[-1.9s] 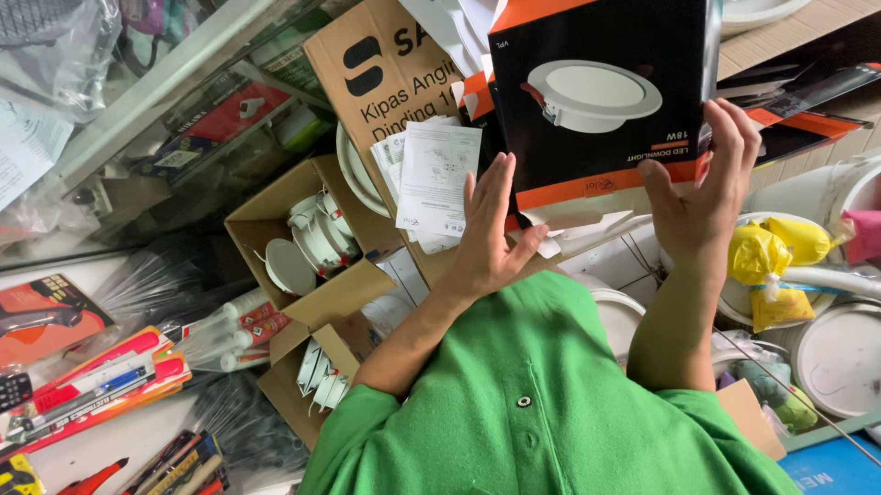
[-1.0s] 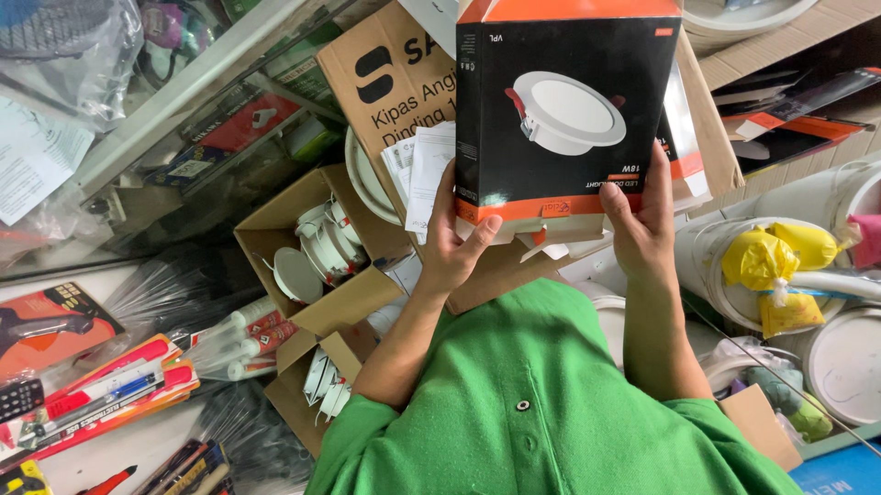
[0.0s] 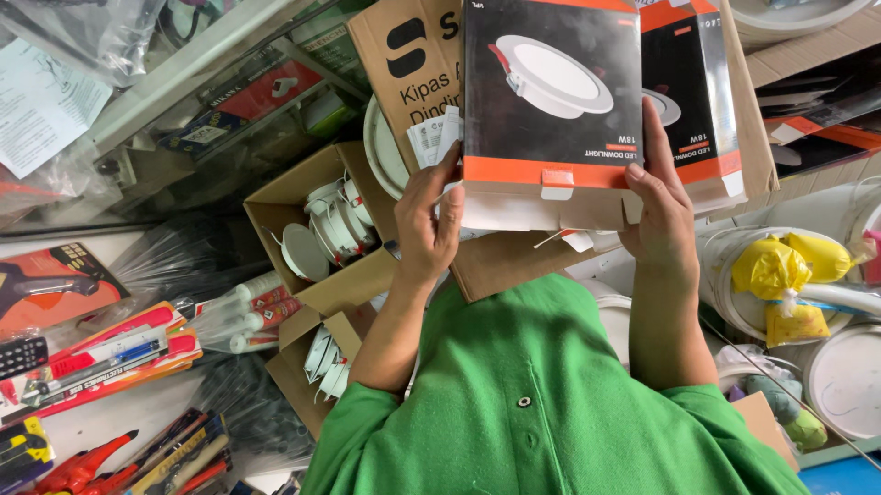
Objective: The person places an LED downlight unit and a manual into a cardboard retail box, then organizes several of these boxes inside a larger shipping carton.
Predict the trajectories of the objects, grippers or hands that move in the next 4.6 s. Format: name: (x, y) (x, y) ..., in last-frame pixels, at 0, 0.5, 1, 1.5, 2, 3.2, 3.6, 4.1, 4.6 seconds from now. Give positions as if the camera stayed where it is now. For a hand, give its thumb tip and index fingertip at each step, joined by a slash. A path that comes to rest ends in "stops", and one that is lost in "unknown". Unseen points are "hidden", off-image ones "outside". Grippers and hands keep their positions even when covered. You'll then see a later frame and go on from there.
black and orange LED downlight retail box: (553, 96) (543, 90) (546, 78) (535, 79) (485, 83) (498, 83) (498, 85) (501, 85) (506, 88)
left hand: (459, 184)/(456, 145) (464, 203)/(444, 137) (505, 217)/(461, 177) (504, 209)/(497, 190) (475, 193)/(472, 178) (481, 181)/(479, 168) (486, 180)/(485, 171) (495, 189)/(489, 176) (497, 194)/(494, 175)
right hand: (633, 176)/(640, 102) (627, 165)/(640, 93) (599, 170)/(633, 98) (601, 163)/(630, 98) (605, 150)/(584, 90) (528, 177)/(526, 168) (517, 183)/(519, 168) (511, 186)/(517, 180) (515, 188)/(516, 181)

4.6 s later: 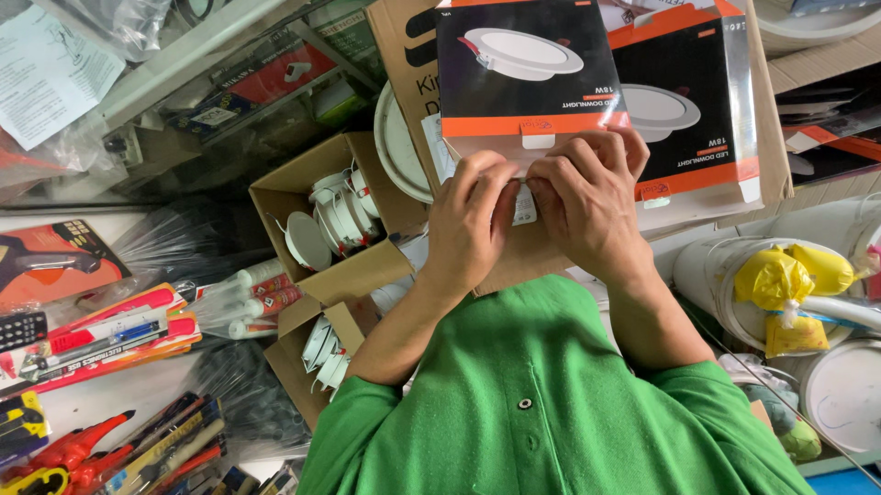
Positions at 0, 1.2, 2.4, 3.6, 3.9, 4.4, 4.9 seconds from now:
black and orange LED downlight retail box: (530, 77) (522, 78) (481, 129) (375, 117) (467, 153) (457, 172) (449, 161)
left hand: (514, 185)/(513, 165) (510, 183)/(510, 173) (407, 149)/(375, 110) (296, 168)/(303, 134) (390, 205)/(348, 143) (366, 209)/(324, 151) (365, 203)/(340, 170)
right hand: (532, 180)/(534, 173) (545, 184)/(553, 158) (545, 175)/(553, 132) (549, 143)/(585, 64) (531, 177)/(582, 82) (517, 182)/(542, 127) (507, 173)/(571, 127)

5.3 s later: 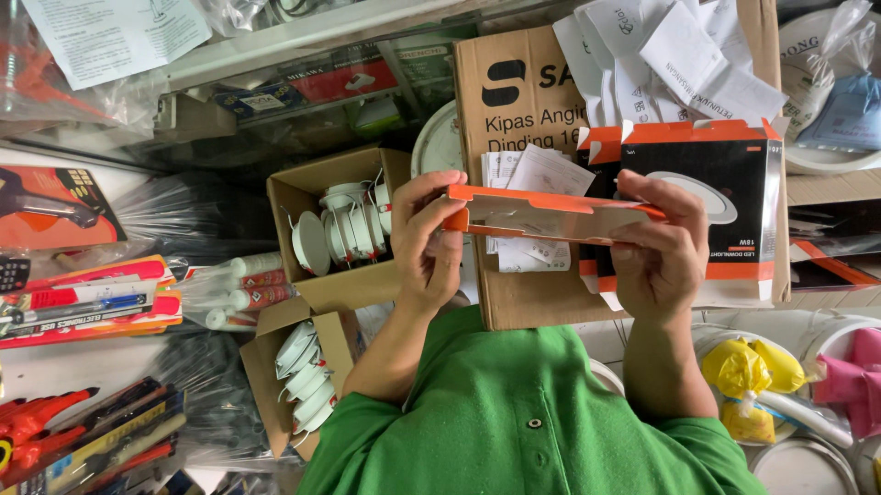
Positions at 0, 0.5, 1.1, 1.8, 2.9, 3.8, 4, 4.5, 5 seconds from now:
black and orange LED downlight retail box: (551, 216) (543, 225) (533, 218) (532, 219) (531, 222) (535, 171) (535, 172) (546, 163) (537, 167)
left hand: (455, 230)/(460, 195) (446, 222)/(450, 215) (445, 235)/(456, 219) (447, 230)/(451, 222) (447, 226)/(450, 190) (467, 204)/(470, 159) (478, 207)/(485, 163) (472, 213)/(483, 161) (470, 213)/(481, 173)
right hand: (614, 241)/(624, 225) (602, 238)/(610, 239) (631, 245)/(637, 222) (614, 235)/(619, 221) (610, 222)/(624, 212) (600, 198)/(615, 158) (567, 207)/(608, 167) (568, 208)/(620, 181) (563, 204)/(612, 178)

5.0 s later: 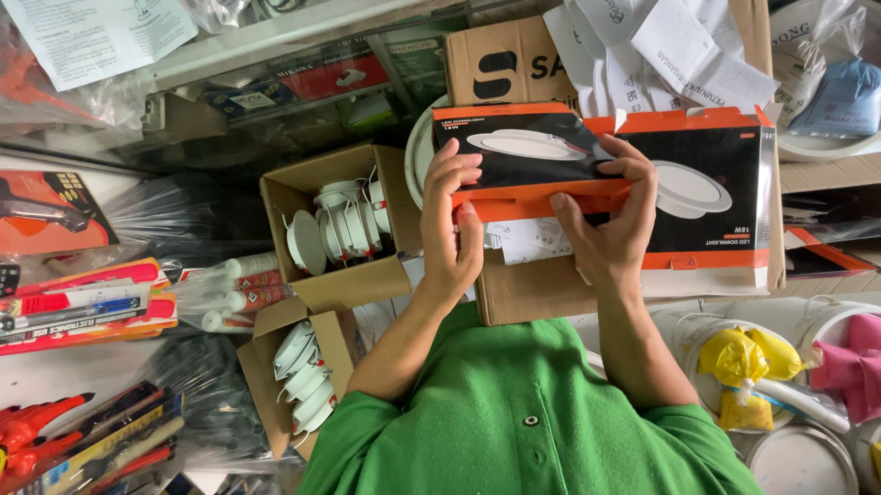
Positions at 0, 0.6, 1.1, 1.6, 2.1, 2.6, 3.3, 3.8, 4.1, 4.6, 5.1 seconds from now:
black and orange LED downlight retail box: (529, 158) (523, 156) (520, 155) (519, 157) (513, 158) (516, 157) (511, 161) (515, 163) (537, 149) (538, 119) (553, 150)
left hand: (463, 207)/(472, 166) (467, 207)/(472, 186) (445, 202)/(449, 177) (463, 217)/(462, 197) (446, 212)/(449, 186) (448, 209)/(451, 168) (439, 212)/(447, 171) (458, 200)/(456, 180) (449, 220)/(411, 153) (512, 210)/(490, 162) (475, 204)/(447, 155)
right hand: (556, 196)/(604, 168) (551, 203)/(595, 181) (605, 201)/(616, 150) (612, 207)/(619, 159) (599, 200)/(610, 155) (611, 190)/(609, 171) (601, 193)/(604, 172) (580, 208)/(603, 169) (579, 191)/(625, 155) (533, 226)/(552, 184) (584, 198)/(609, 157)

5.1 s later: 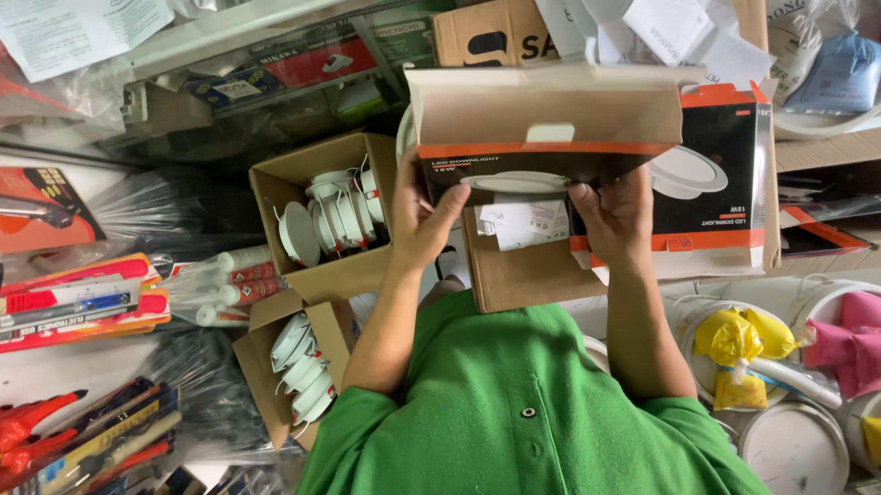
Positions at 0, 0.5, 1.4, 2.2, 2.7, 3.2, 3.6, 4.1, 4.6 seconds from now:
black and orange LED downlight retail box: (544, 131) (461, 97) (548, 126) (589, 157) (585, 155) (573, 145) (548, 143) (534, 139) (526, 142)
white paper manual sheet: (529, 217) (524, 170) (743, 174) (664, 187) (576, 188) hidden hidden hidden hidden
left hand: (465, 189)/(435, 139) (441, 176)/(399, 148) (462, 194)/(430, 160) (485, 201)/(475, 167) (498, 203)/(474, 164) (523, 214)/(538, 191) (524, 200)/(503, 105) (509, 183)/(529, 143) (507, 191)/(515, 150)
right hand: (576, 180)/(601, 137) (505, 233)/(513, 185) (816, 224)/(824, 216) (689, 187)/(669, 168) (596, 192)/(595, 177) (561, 202)/(547, 179) (537, 202)/(533, 189) (532, 193)/(530, 167) (530, 191)/(535, 179)

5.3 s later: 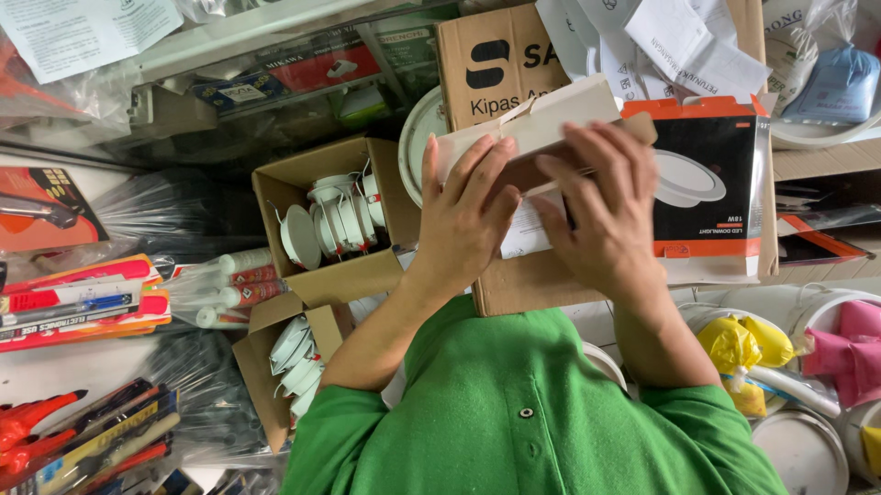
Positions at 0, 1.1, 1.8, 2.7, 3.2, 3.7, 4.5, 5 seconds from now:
black and orange LED downlight retail box: (534, 148) (546, 173) (543, 169) (512, 179) (344, 234) (237, 248) (228, 280) (229, 276)
white round LED downlight: (300, 237) (300, 237) (300, 237) (300, 237) (300, 237) (310, 233) (327, 229) (333, 227)
left hand: (513, 199)/(507, 195) (521, 230)/(515, 226) (518, 220)/(517, 203) (424, 262)/(417, 254) (340, 279)/(325, 259) (250, 282)/(239, 271) (245, 295)/(238, 292) (244, 292)/(238, 287)
right hand: (537, 196)/(546, 159) (575, 229)/(569, 205) (568, 208)/(565, 201) (536, 204)/(530, 203) (387, 247)/(375, 247) (293, 250)/(276, 235) (341, 246)/(329, 235) (353, 248)/(341, 241)

